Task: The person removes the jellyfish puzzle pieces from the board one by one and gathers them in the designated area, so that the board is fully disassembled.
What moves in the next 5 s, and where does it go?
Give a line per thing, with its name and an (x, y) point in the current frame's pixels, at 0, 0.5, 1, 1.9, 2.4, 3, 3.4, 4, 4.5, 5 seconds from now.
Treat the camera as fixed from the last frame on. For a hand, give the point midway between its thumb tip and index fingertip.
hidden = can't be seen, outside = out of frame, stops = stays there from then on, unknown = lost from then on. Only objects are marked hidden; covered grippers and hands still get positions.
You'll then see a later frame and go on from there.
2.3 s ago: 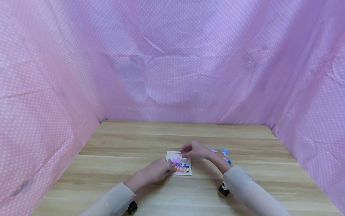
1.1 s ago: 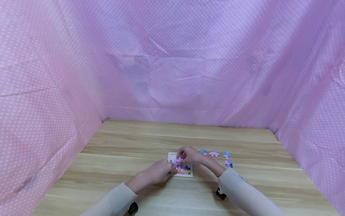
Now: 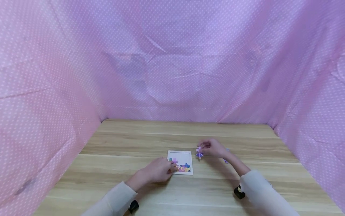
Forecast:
pink and purple jellyfish puzzle piece: (199, 154) (214, 154) (216, 159) stops
right hand: (198, 150) (214, 153) (216, 158) (212, 154) (198, 152) (179, 156) (172, 157) (172, 162) stops

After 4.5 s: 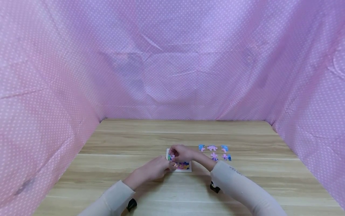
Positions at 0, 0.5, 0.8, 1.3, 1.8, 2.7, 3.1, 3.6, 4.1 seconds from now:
green and pink puzzle piece: (172, 158) (172, 158) (172, 158) (171, 158) (172, 153) (190, 150) (199, 153) (202, 155) (202, 155)
right hand: (170, 159) (170, 159) (170, 160) (170, 160) (169, 156) (190, 151) (200, 153) (202, 156) (203, 156)

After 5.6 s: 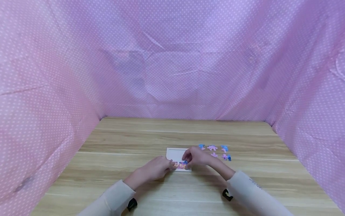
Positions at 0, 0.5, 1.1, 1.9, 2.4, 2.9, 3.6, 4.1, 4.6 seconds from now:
blue and yellow corner puzzle piece: (185, 164) (186, 164) (187, 164) (203, 160) (216, 164) (227, 168) (230, 168) stops
right hand: (183, 167) (184, 167) (185, 165) (201, 160) (215, 162) (227, 166) (230, 166) (223, 157) (209, 154)

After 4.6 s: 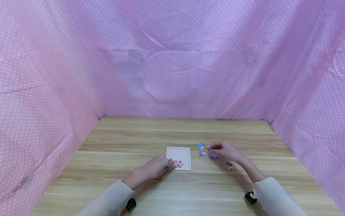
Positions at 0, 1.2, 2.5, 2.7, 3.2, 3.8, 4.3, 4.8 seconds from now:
pink and peach edge puzzle piece: (178, 164) (178, 164) (178, 164) (178, 164) (178, 162) (188, 158) (206, 160) (216, 166)
right hand: (208, 152) (175, 159) (176, 165) (176, 165) (177, 165) (188, 157) (208, 159) (217, 166)

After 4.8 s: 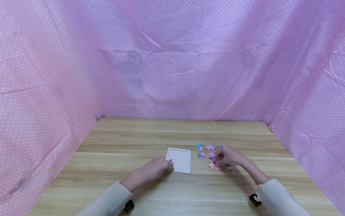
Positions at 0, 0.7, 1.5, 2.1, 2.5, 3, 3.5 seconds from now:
yellow, pink and blue corner puzzle piece: (171, 163) (171, 163) (171, 163) (170, 164) (169, 164) (176, 161) (197, 160)
right hand: (215, 167) (206, 160) (173, 160) (168, 166) (168, 166) (175, 161) (196, 159)

